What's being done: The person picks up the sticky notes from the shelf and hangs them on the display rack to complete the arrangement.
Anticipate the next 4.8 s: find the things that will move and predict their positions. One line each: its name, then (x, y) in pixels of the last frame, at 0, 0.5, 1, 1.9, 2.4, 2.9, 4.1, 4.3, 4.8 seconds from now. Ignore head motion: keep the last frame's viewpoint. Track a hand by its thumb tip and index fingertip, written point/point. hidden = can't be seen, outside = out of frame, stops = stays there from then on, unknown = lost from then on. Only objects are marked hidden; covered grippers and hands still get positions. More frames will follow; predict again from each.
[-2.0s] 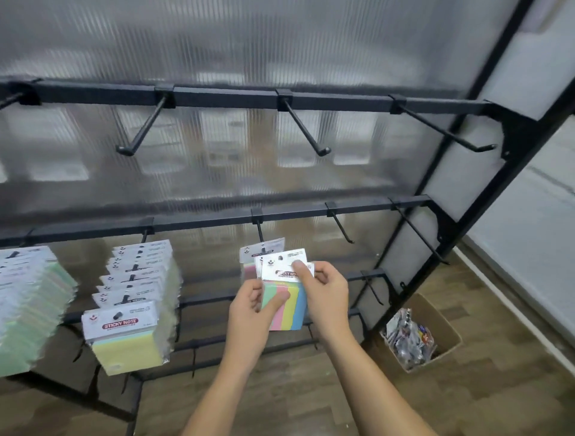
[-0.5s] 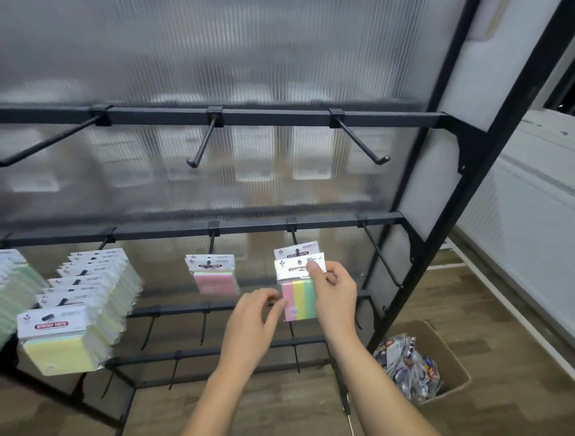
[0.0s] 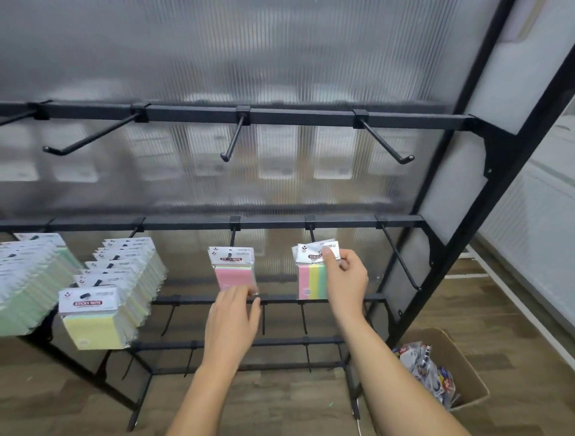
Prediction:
rainbow striped sticky note pack: (315, 271) (313, 274) (313, 255) hidden hidden hidden hidden hidden hidden
left hand: (256, 302)/(254, 296) (254, 305)/(253, 300) (253, 301)/(251, 297) outside outside outside outside outside outside
right hand: (329, 249)/(327, 260) (326, 253)/(326, 262) (325, 244)/(328, 247) outside outside outside outside outside outside

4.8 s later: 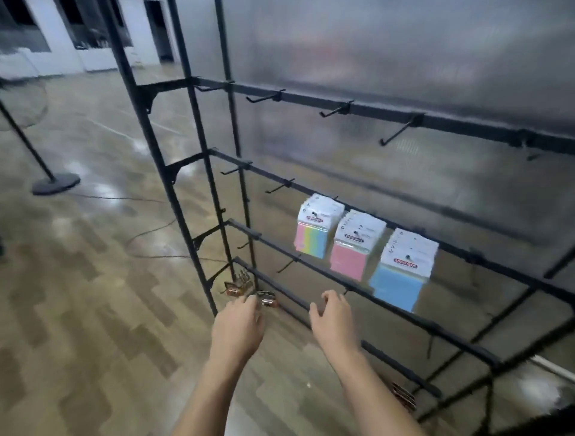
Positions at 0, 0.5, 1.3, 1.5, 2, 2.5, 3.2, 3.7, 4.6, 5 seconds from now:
pink sticky note pack: (350, 255) (350, 255) (336, 253) (345, 269) outside hidden hidden hidden hidden hidden
rainbow striped sticky note pack: (312, 235) (312, 235) (297, 230) (309, 246) outside hidden hidden hidden hidden hidden
left hand: (262, 310)/(255, 313) (304, 247)/(289, 232) (294, 233)/(288, 234) (306, 249)/(299, 245) outside/(450, 415) unknown
right hand: (314, 301)/(319, 296) (339, 257)/(375, 255) (339, 255)/(345, 259) (351, 273)/(354, 275) outside unknown

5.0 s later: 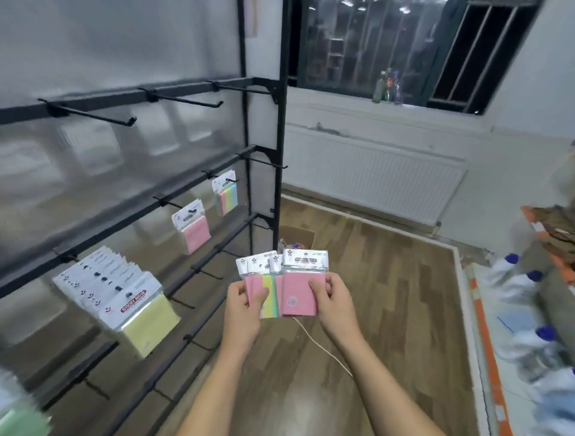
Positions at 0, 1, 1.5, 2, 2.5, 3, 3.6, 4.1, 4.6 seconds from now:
pink sticky note pack: (278, 274) (244, 221) (208, 217) (192, 204) (192, 204) (192, 204) (192, 204) (192, 204) hidden
pink sticky note pack: (303, 283) (208, 252) (195, 255) (201, 258) (215, 227) (199, 228) (207, 228) (205, 228) (194, 224)
rainbow striped sticky note pack: (264, 288) (180, 226) (164, 233) (174, 232) (199, 236) (193, 235) (199, 235) (200, 231) (225, 217)
rainbow striped sticky note pack: (243, 272) (171, 233) (158, 238) (169, 239) (168, 230) (159, 229) (167, 230) (169, 226) (204, 215)
left hand: (263, 289)/(256, 286) (203, 243)/(184, 246) (191, 246)/(170, 253) (199, 247)/(180, 255) (192, 243)/(183, 246) (186, 241)/(177, 245) (193, 240)/(183, 245) (193, 237)/(184, 241) (219, 224)/(206, 228)
right hand: (312, 280)/(311, 281) (248, 201)/(247, 206) (204, 201)/(205, 205) (200, 206)/(204, 198) (213, 195)/(217, 204) (202, 198)/(206, 205) (205, 199)/(209, 206) (204, 203)/(212, 209) (223, 196)/(222, 202)

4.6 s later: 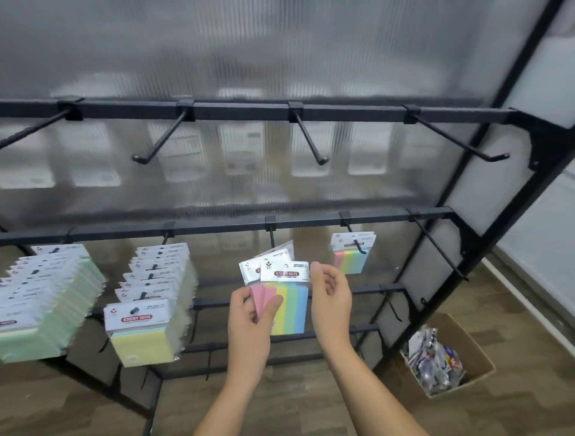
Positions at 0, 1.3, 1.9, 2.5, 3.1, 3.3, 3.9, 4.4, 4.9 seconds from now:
rainbow striped sticky note pack: (287, 298) (364, 252) (359, 243) hidden hidden hidden hidden hidden hidden
rainbow striped sticky note pack: (255, 283) (348, 285) (376, 283) (360, 260) (350, 259) hidden hidden hidden hidden
left hand: (278, 300)/(263, 293) (335, 288)/(332, 286) (333, 301)/(329, 291) (306, 310)/(303, 301) (188, 384)/(184, 389) outside outside unknown
right hand: (314, 266)/(313, 271) (368, 246)/(367, 250) (384, 257)/(379, 270) (370, 241)/(366, 248) (202, 361)/(208, 367) outside outside unknown

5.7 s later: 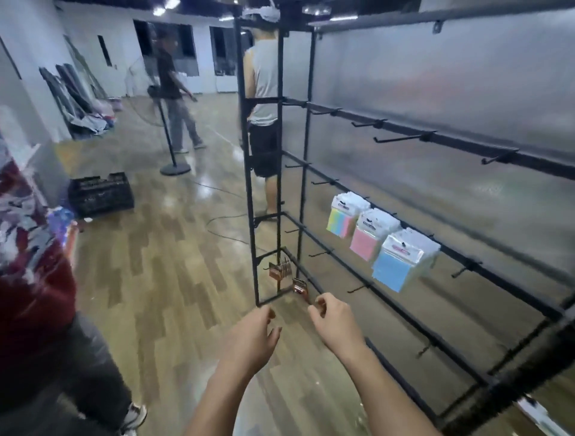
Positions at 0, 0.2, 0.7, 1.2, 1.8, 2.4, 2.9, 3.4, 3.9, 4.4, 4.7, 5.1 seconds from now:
pink sticky note pack: (366, 239) (366, 239) (366, 239) (364, 239) (350, 234) (388, 364) hidden hidden hidden hidden hidden hidden
rainbow striped sticky note pack: (341, 218) (341, 218) (341, 218) (340, 219) (327, 214) (363, 308) outside hidden hidden hidden hidden hidden
rainbow striped sticky note pack: hidden hidden hidden hidden hidden (381, 282) outside hidden hidden hidden hidden hidden
left hand: (279, 321)/(275, 313) (281, 277)/(278, 273) (319, 232)/(314, 219) (335, 222)/(331, 215) (320, 215)/(320, 214) (357, 301)/(363, 294) outside unknown
right hand: (310, 306)/(314, 308) (321, 271)/(329, 278) (354, 239)/(381, 246) (365, 237)/(371, 244) (351, 227)/(350, 239) (396, 368)/(389, 376) unknown

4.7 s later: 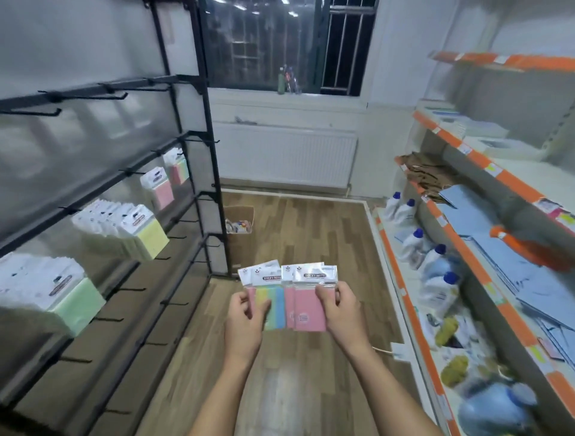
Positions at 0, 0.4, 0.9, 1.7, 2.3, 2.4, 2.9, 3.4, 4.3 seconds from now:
pink sticky note pack: (287, 289) (249, 210) (206, 175) (189, 170) (167, 172) (166, 173) (156, 162) (156, 162) hidden
pink sticky note pack: (313, 299) (267, 217) (219, 185) (178, 194) (175, 197) (174, 198) (173, 197) (171, 187) (156, 194)
rainbow striped sticky note pack: (269, 301) (241, 212) (201, 181) (167, 186) (162, 189) (160, 189) (162, 188) (168, 183) (196, 166)
rainbow striped sticky note pack: (246, 280) (229, 202) (186, 179) (149, 188) (144, 191) (142, 191) (144, 190) (140, 186) (183, 174)
left hand: (265, 301)/(258, 299) (247, 213)/(239, 213) (208, 182)/(200, 183) (174, 189)/(166, 192) (170, 191)/(158, 194) (169, 192)/(158, 195) (171, 190)/(158, 194) (163, 190)/(158, 189) (187, 177)/(182, 177)
right hand: (318, 287)/(323, 299) (271, 207)/(273, 214) (219, 174)/(219, 173) (177, 166)/(179, 170) (161, 171)/(163, 177) (162, 172)/(161, 177) (166, 165)/(168, 170) (166, 166)/(172, 173) (192, 158)/(193, 163)

